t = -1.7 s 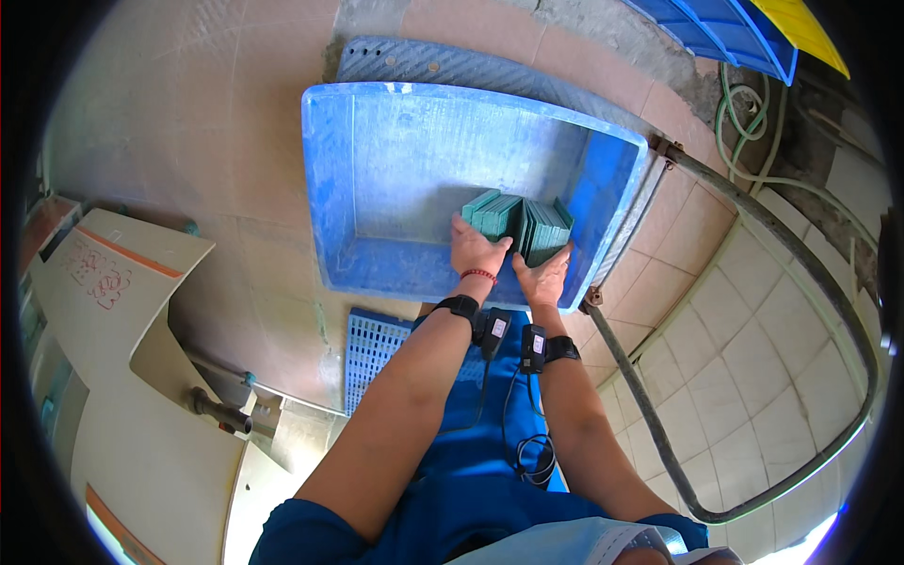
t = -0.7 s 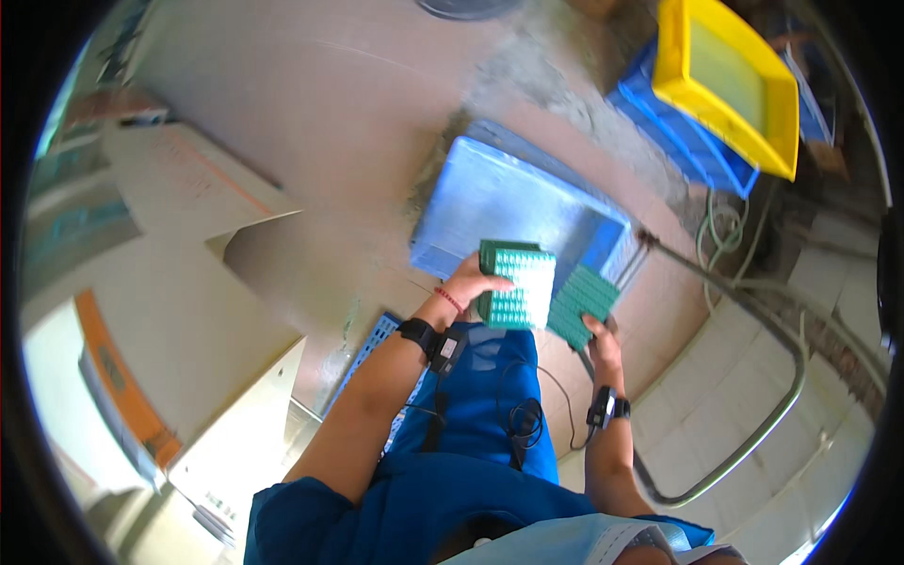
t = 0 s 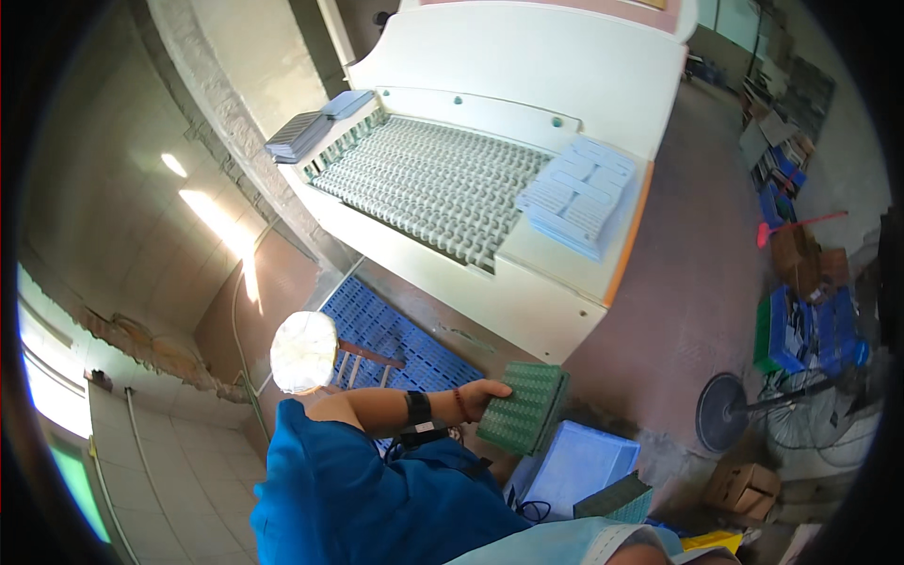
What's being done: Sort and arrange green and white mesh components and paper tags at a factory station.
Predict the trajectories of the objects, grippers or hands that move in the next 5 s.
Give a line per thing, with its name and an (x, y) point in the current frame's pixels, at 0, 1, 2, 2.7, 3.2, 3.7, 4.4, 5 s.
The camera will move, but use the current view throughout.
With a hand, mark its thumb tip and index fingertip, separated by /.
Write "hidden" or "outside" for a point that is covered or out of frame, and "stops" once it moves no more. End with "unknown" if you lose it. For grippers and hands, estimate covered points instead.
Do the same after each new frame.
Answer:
stack of green circuit boards: (523, 407) (356, 297) (378, 329) (492, 249) (514, 239) (506, 251) (508, 264) (466, 189)
stack of green circuit boards: (616, 501) (718, 207) (622, 137) (613, 138) (619, 152) (608, 162) (609, 168) (607, 158)
left hand: (508, 395)/(540, 395) (325, 291)/(345, 282) (348, 329)/(359, 319) (464, 230)/(490, 226) (489, 220)/(513, 216) (479, 227)/(504, 229) (485, 243)/(508, 243) (445, 173)/(463, 168)
right hand: (618, 481)/(608, 457) (730, 223)/(736, 200) (635, 151)/(633, 121) (627, 158)/(629, 124) (628, 164)/(628, 136) (615, 167)/(609, 146) (617, 157)/(628, 161) (550, 225)/(524, 223)

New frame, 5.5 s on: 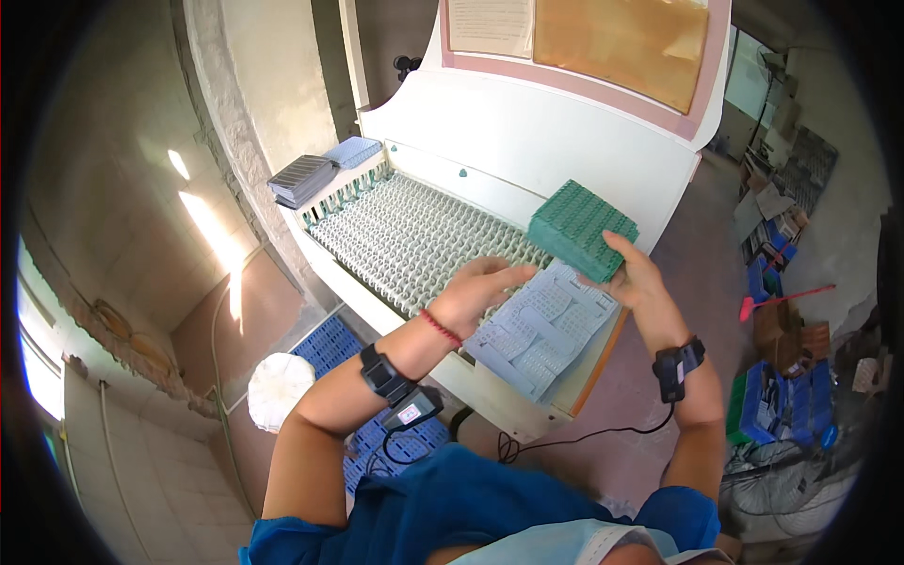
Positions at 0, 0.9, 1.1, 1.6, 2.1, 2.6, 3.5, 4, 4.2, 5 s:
stack of green circuit boards: (582, 229) (615, 239) stops
light blue plastic bin: (566, 487) (566, 487) (566, 487) (566, 487) outside (625, 472) (710, 342) (711, 312) (676, 301) (691, 355)
platform cart with metal handle: hidden outside outside outside outside (560, 504) (671, 389) (674, 358) (648, 342) (669, 361)
left hand: (530, 274)/(521, 271) (476, 374)/(483, 325) (488, 376)/(493, 326) (482, 386)/(481, 328) (396, 392)/(391, 341) (448, 391)/(457, 341) (564, 425)/(544, 381) (546, 425)/(529, 376) (559, 428)/(545, 385) (451, 495)/(422, 468)
right hand: (610, 234)/(596, 231) (677, 441)/(670, 447) outside outside outside (614, 505)/(601, 507) (685, 331)/(676, 339) (688, 326)/(688, 328) (670, 333)/(676, 327) (627, 455)/(628, 460)

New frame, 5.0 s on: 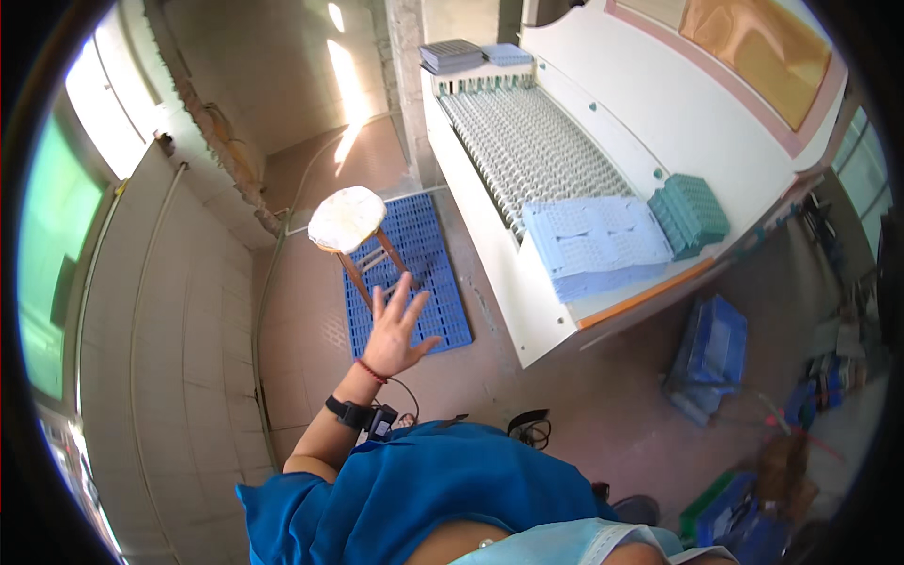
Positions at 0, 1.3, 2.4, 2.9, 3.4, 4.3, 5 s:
white circuit board panel: hidden hidden hidden hidden (421, 99) (439, 94) (430, 70)
white circuit board panel: (596, 236) (596, 236) (574, 227) (476, 136) (457, 134) (484, 144) (497, 167)
left hand: (435, 347)/(426, 301) (361, 202)/(369, 184) (459, 136)/(476, 130) (437, 136)/(448, 148) (432, 141)/(438, 150) (439, 127)/(443, 132) (438, 141)/(448, 128)
right hand: (608, 455)/(605, 460) (563, 292)/(627, 297) (490, 325)/(502, 329) (455, 177)/(457, 177) (451, 162)/(451, 171) (472, 185)/(469, 186) (488, 224)/(485, 230)

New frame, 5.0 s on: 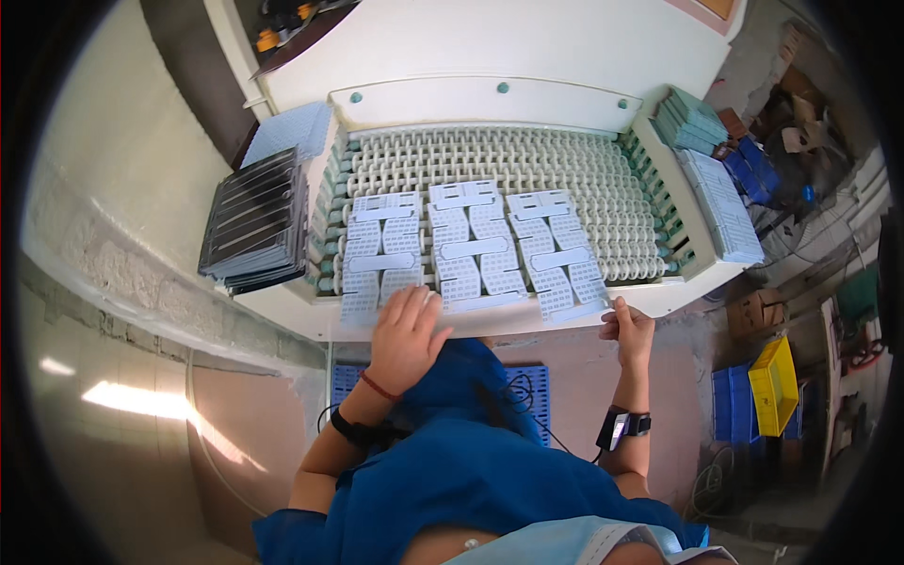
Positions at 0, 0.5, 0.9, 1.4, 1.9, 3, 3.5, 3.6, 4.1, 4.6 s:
white circuit board panel: (381, 257) (398, 226) stops
white circuit board panel: (475, 246) (478, 235) (452, 171) stops
white circuit board panel: (558, 256) (557, 245) (553, 232) (553, 220) (536, 189) stops
white circuit board panel: hidden (722, 200) (733, 218) (646, 217) (584, 164) stops
white circuit board panel: hidden hidden hidden hidden hidden (427, 284) (327, 341) (337, 339) (368, 307) (377, 283)
white circuit board panel: hidden hidden hidden hidden hidden (478, 286) (400, 335) (428, 329) (468, 294) (460, 208)
left hand: (446, 328)/(432, 298) (478, 320)/(479, 286) (547, 297)/(556, 273) (543, 284)/(547, 260) (548, 319)/(552, 285) (423, 340)/(452, 325) (352, 375)/(368, 364) (346, 374)/(361, 363) (349, 343)/(364, 336) (323, 332)/(356, 336)
right hand: (624, 302)/(615, 309) (726, 263)/(735, 246) (690, 265)/(690, 252) (613, 271)/(619, 267) (736, 245)/(759, 246) (532, 325)/(526, 326) (483, 357)/(477, 363) (509, 360)/(503, 365) (532, 328)/(523, 334) (714, 262)/(738, 238)

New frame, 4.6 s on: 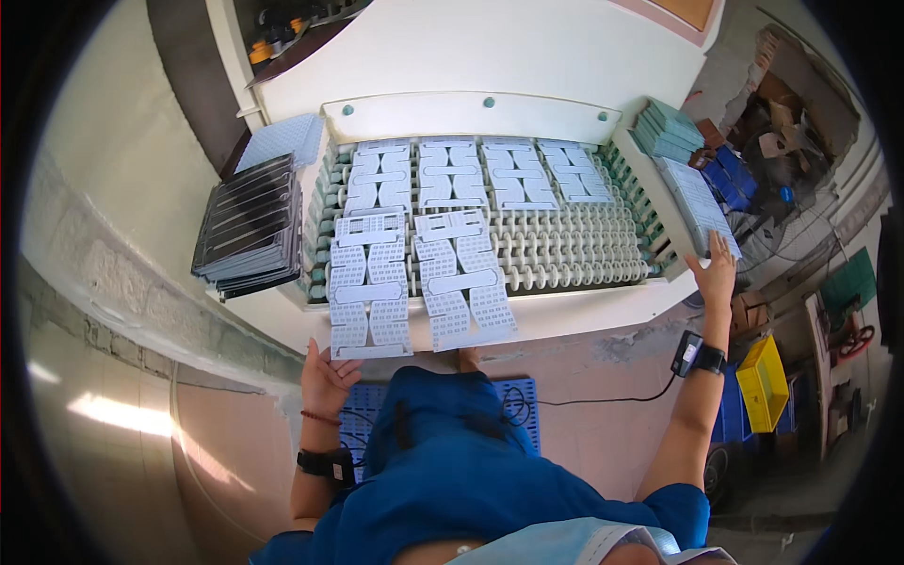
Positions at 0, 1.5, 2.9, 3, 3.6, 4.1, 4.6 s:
white circuit board panel: (370, 285) (350, 198) stops
white circuit board panel: (470, 292) (537, 233) (509, 163) stops
white circuit board panel: (698, 206) (659, 212) (567, 162) stops
white circuit board panel: hidden hidden (701, 218) (704, 220) (708, 235) (675, 234) (398, 308)
left hand: (312, 342)/(345, 346) (553, 300)/(561, 273) (507, 335)/(514, 310) (506, 339)/(511, 313) (497, 354)/(500, 331) (488, 347)/(497, 325) (369, 362)/(401, 353)
right hand: (695, 261)/(717, 235) (688, 272)/(683, 252) (727, 265)/(730, 275) (729, 270)/(726, 272) (735, 286)/(730, 288) (700, 309)/(690, 303) (466, 351)/(450, 355)

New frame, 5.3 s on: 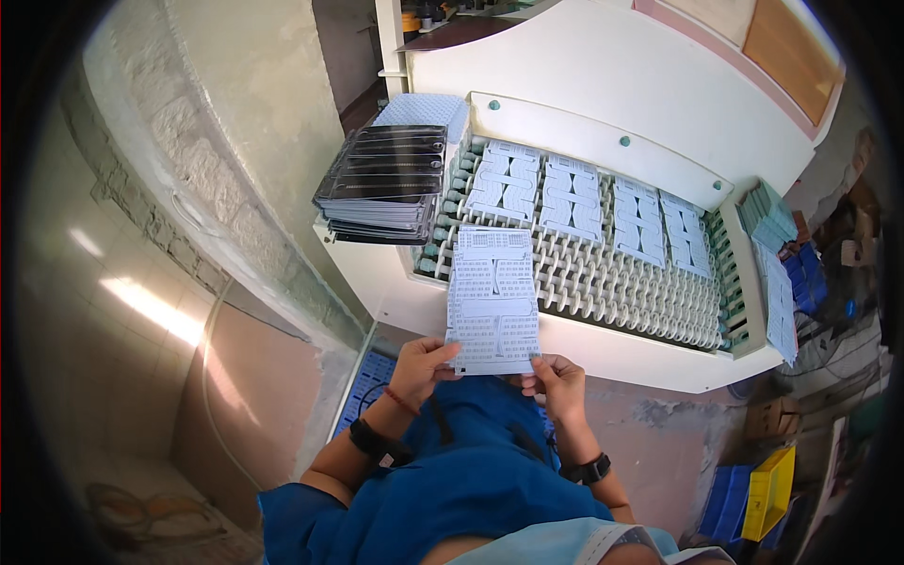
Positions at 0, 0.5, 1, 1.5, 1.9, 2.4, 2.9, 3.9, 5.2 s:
white circuit board panel: (484, 304) (491, 280) (504, 262) (527, 239) stops
white circuit board panel: hidden hidden (577, 277) (577, 277) (586, 270) (609, 243) stops
white circuit board panel: (494, 301) (567, 306) (613, 315) (649, 296) (653, 285) (653, 285) (651, 271) (644, 236) (644, 236)
white circuit board panel: hidden hidden hidden (781, 303) (781, 303) (715, 276) stops
bunch of white circuit board panels: hidden hidden hidden hidden hidden (783, 301) (783, 301) (781, 293) (521, 305)
left hand: (456, 348)/(463, 349) (443, 329)/(447, 329) (439, 307)/(444, 309) (417, 313)/(422, 315) (423, 330)/(428, 328) (439, 336)/(442, 333) (465, 344)/(469, 342) unknown
right hand: (537, 363)/(531, 367) (601, 370)/(593, 376) (645, 373)/(638, 381) (633, 357)/(651, 344) (584, 342)/(578, 321) (722, 332)/(723, 318) (645, 330)/(655, 309) (758, 327)/(788, 332) (562, 364)/(576, 346)

